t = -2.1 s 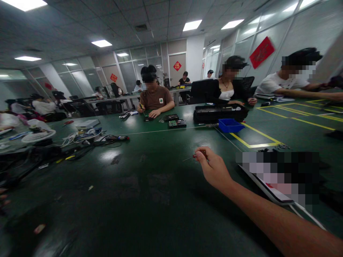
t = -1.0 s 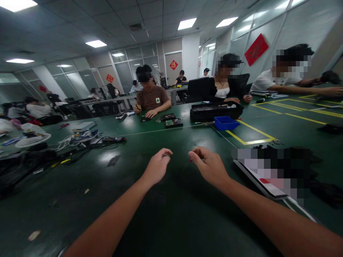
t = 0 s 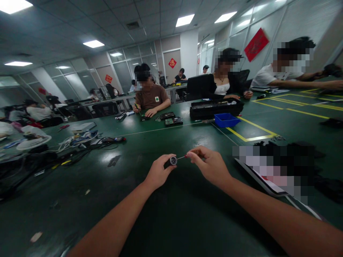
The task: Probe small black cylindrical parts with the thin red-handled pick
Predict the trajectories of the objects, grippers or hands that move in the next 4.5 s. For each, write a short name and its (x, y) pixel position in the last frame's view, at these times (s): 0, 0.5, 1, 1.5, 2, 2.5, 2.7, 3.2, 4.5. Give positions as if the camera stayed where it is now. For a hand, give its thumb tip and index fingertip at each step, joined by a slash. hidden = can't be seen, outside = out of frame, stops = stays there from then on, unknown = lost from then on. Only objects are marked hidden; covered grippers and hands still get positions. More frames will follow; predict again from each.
thin red-handled pick: (186, 156) (189, 157) (188, 156) (191, 153) (189, 154) (190, 152) (192, 152) (190, 154) (194, 149)
small black cylindrical part: (171, 162) (172, 163) (171, 162) (172, 160) (172, 161) (171, 160) (172, 161) (174, 163) (180, 163)
left hand: (174, 166)/(176, 156) (176, 168)/(178, 158) (174, 165)/(176, 155) (174, 164)/(177, 155) (175, 165)/(176, 155) (175, 163)/(176, 153) (175, 165)/(177, 155) (176, 167)/(179, 157) (184, 167)/(183, 164)
right hand: (188, 153)/(188, 155) (189, 152)/(187, 157) (191, 151)/(189, 150) (196, 144)/(193, 149) (191, 149)/(189, 151) (195, 145)/(192, 149) (197, 144)/(196, 148) (194, 148)/(191, 153) (199, 145)/(196, 147)

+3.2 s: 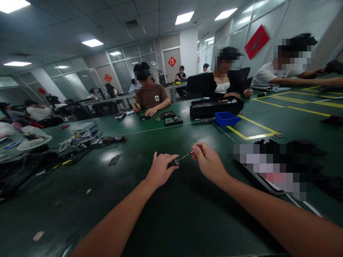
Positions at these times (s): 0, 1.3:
left hand: (177, 166)/(179, 156) (185, 166)/(183, 163)
right hand: (194, 146)/(191, 151) (199, 144)/(196, 146)

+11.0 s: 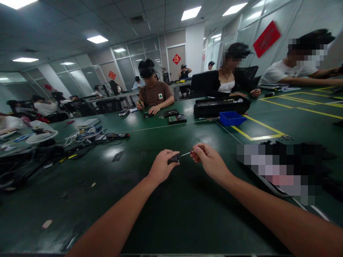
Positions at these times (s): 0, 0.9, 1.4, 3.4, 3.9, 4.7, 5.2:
thin red-handled pick: (191, 152) (198, 145) (198, 146) (195, 147) (195, 148) (192, 152) (194, 159)
small black cylindrical part: (174, 158) (177, 156) (181, 152) hidden hidden hidden hidden
small black cylindrical part: hidden hidden hidden hidden hidden (124, 155) (175, 161)
left hand: (178, 163)/(180, 153) (182, 157)/(180, 154) (185, 155)/(183, 154) unknown
right hand: (194, 147)/(192, 150) (205, 141)/(201, 142) (204, 142)/(201, 143) (201, 143)/(197, 144) (200, 144)/(197, 144) (194, 149)/(191, 149) (194, 150)/(194, 155)

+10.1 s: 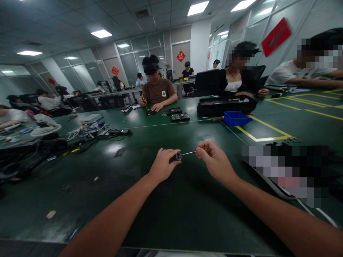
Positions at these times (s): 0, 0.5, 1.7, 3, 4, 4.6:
small black cylindrical part: (176, 157) (177, 158) (177, 158) (179, 158) (167, 147) hidden
left hand: (180, 161)/(181, 150) (179, 161)/(182, 151) (180, 162)/(182, 151) (182, 163)/(185, 152) (175, 148)/(174, 147) (186, 166)/(186, 164)

